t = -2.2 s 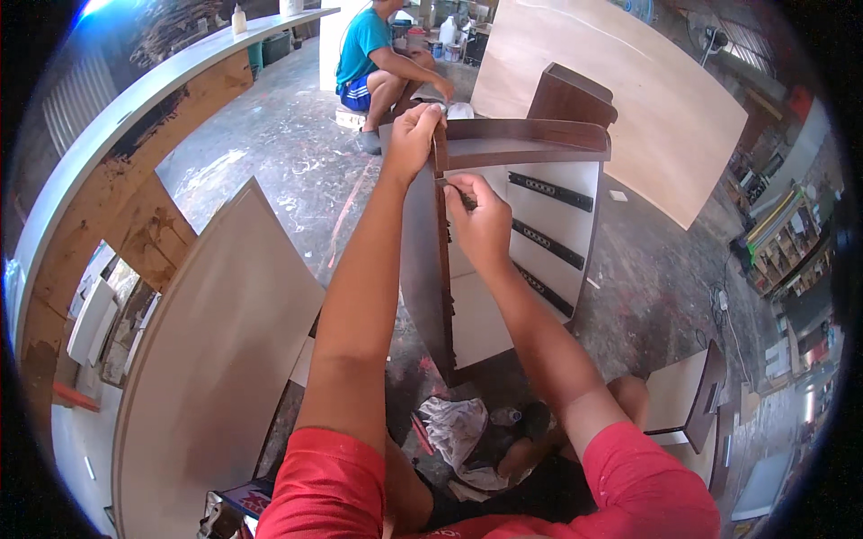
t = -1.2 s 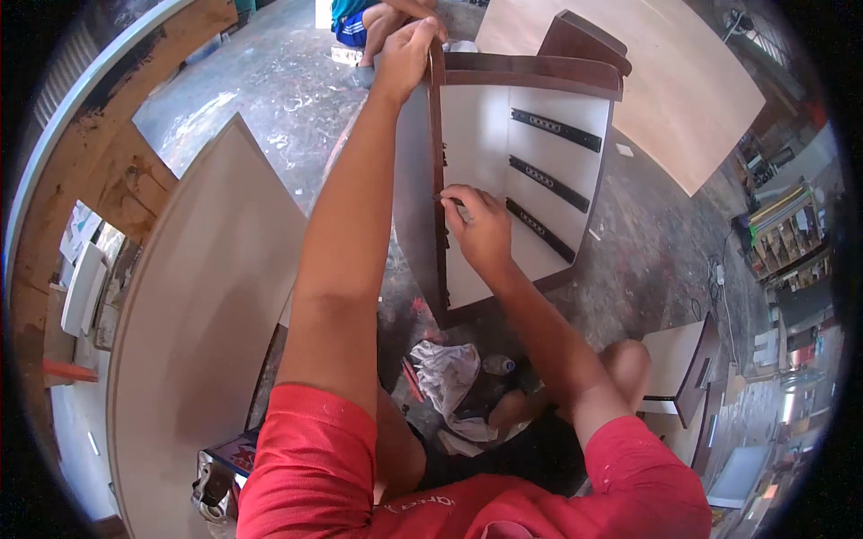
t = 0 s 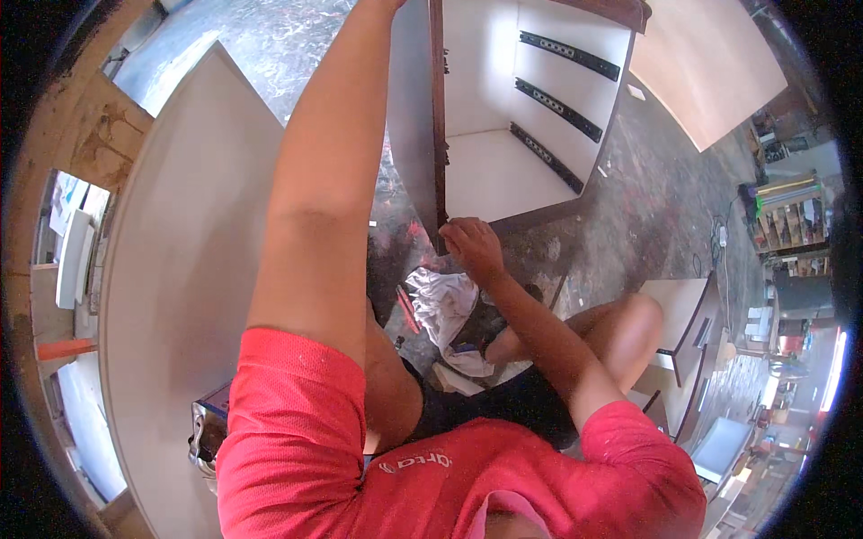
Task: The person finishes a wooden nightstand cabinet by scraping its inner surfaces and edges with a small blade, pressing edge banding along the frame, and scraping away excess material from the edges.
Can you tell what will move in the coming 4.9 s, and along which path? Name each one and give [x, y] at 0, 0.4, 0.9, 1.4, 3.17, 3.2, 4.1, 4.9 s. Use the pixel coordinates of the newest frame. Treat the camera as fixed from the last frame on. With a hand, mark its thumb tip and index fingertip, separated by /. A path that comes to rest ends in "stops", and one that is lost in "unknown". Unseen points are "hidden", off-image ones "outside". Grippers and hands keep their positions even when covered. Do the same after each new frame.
dark brown wooden nightstand cabinet: [506, 105] [506, 107] [506, 92] [506, 86] [566, 154] [565, 154] [538, 149] [525, 149]
small metal scraper blade: [444, 232] [441, 249] [445, 231] [448, 213] hidden hidden hidden hidden
left hand: outside outside outside outside [504, 237]/[475, 226] [502, 238]/[476, 225] [471, 313]/[428, 266] [459, 292]/[422, 269]
right hand: [446, 241]/[446, 232] [438, 264]/[443, 249] [441, 280]/[436, 263] [442, 256]/[435, 242] [479, 317]/[472, 295] [478, 316]/[471, 296] [490, 304]/[485, 285] [491, 325]/[491, 306]

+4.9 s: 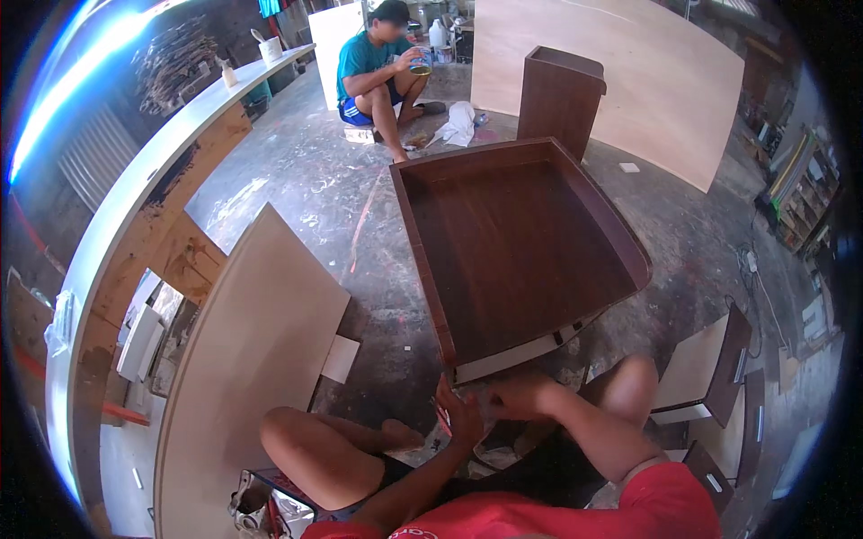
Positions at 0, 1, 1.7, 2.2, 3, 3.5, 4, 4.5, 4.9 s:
dark brown wooden nightstand cabinet: [515, 263] [514, 258] [519, 247] [514, 247] [465, 286] stops
small metal scraper blade: hidden hidden [436, 393] [462, 356] [458, 352] [466, 348] [456, 361] stops
left hand: [474, 391]/[442, 377] [467, 390]/[451, 375] [472, 388]/[460, 373] [446, 373]/[443, 369] [450, 345]/[447, 333] [455, 342]/[452, 331] [447, 345]/[443, 336] stops
right hand: [494, 410]/[497, 396] [467, 433]/[455, 425] [462, 411]/[456, 399] [483, 374]/[478, 361] [471, 366]/[467, 366] [472, 372]/[474, 369] [463, 383]/[463, 380] stops

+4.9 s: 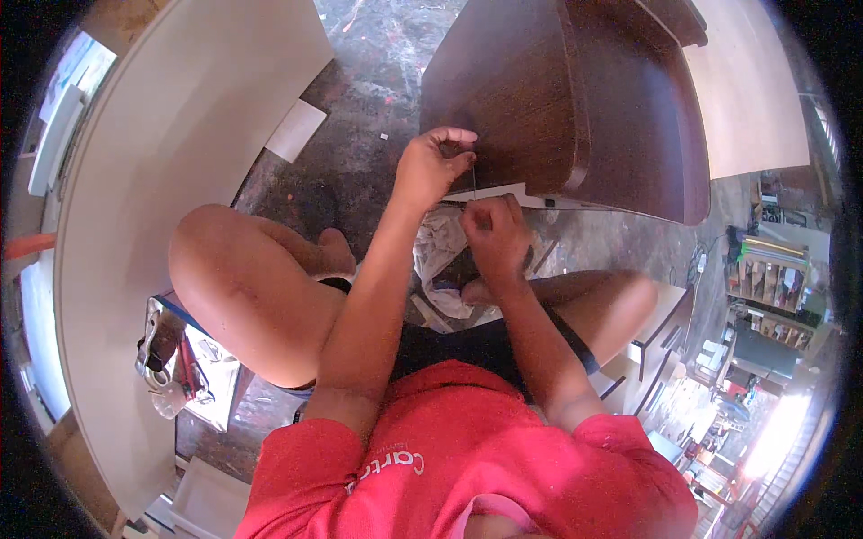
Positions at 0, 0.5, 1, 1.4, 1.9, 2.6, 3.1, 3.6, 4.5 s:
dark brown wooden nightstand cabinet: [566, 105] [566, 105] [566, 105] [566, 105] [566, 105] [566, 105] [560, 110] [575, 122] [648, 125]
small metal scraper blade: [475, 179] [447, 189] [434, 196] [427, 202] [424, 213] [420, 227] hidden hidden [474, 283]
left hand: [469, 157]/[468, 142] [447, 172]/[445, 156] [429, 178]/[427, 171] [420, 186]/[416, 180] [417, 199]/[412, 193] [508, 88]/[480, 74] [440, 175]/[431, 180] [439, 156]/[438, 175] [538, 55]/[532, 7]
right hand: [470, 211]/[477, 209] [446, 219]/[453, 214] [432, 216]/[440, 214] [420, 217]/[428, 221] [420, 220]/[429, 219] [428, 255]/[430, 247] [429, 260]/[430, 249] [421, 249]/[428, 245] [498, 296]/[512, 284]

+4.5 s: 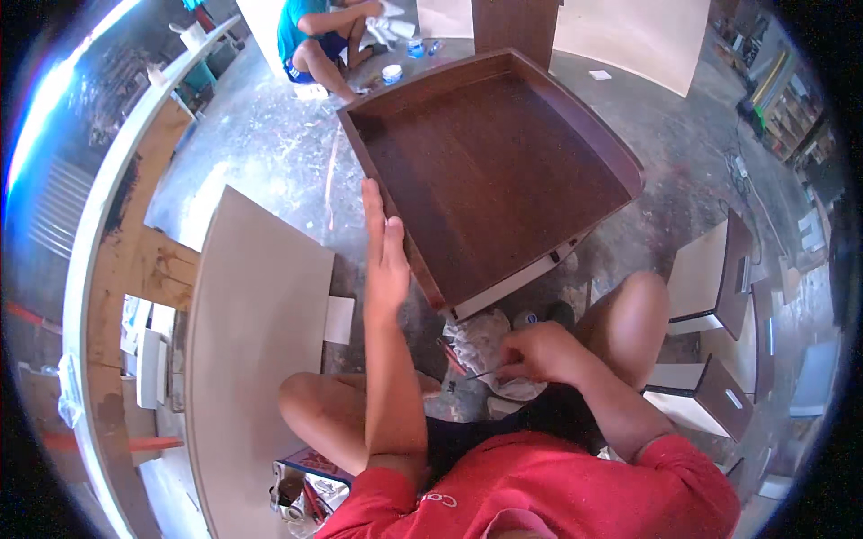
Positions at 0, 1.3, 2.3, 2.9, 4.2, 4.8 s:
dark brown wooden nightstand cabinet: [492, 186] [472, 190] [490, 191] [490, 191] [490, 191] [491, 175]
small metal scraper blade: [481, 375] [550, 295] [546, 310] [538, 306] [553, 186] [608, 102]
left hand: [392, 216]/[373, 181] [352, 149]/[342, 123] [534, 329]/[520, 337] [526, 326]/[514, 341] [458, 339]/[470, 323] [407, 218]/[385, 180]
right hand: [505, 375]/[516, 359] [564, 295]/[565, 294] [574, 283]/[565, 291] [535, 317]/[532, 313] [571, 198]/[564, 195] [619, 110]/[621, 110]

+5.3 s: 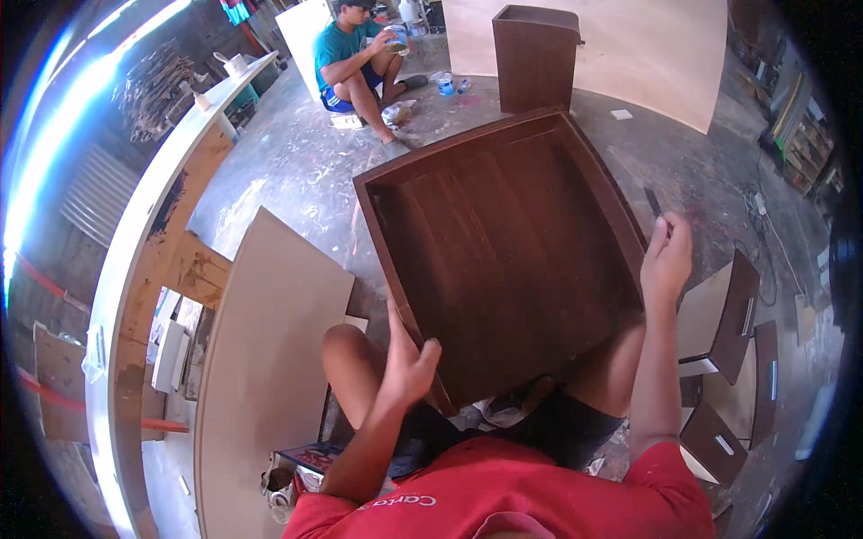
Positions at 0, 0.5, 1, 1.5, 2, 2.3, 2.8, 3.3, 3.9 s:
dark brown wooden nightstand cabinet: [502, 263] [516, 282] stops
small metal scraper blade: [655, 206] [413, 218] [398, 216] [405, 225] [408, 238] [382, 221] [385, 204] [349, 267] [448, 182]
left hand: [433, 340]/[393, 287] [450, 388]/[404, 334] stops
right hand: [656, 215]/[661, 210] [441, 223]/[441, 216] [423, 223]/[424, 216] [422, 228]/[426, 218] [428, 229]/[428, 223] [406, 223]/[408, 218] [399, 206]/[394, 200] [375, 257]/[362, 239] [471, 189]/[470, 181]

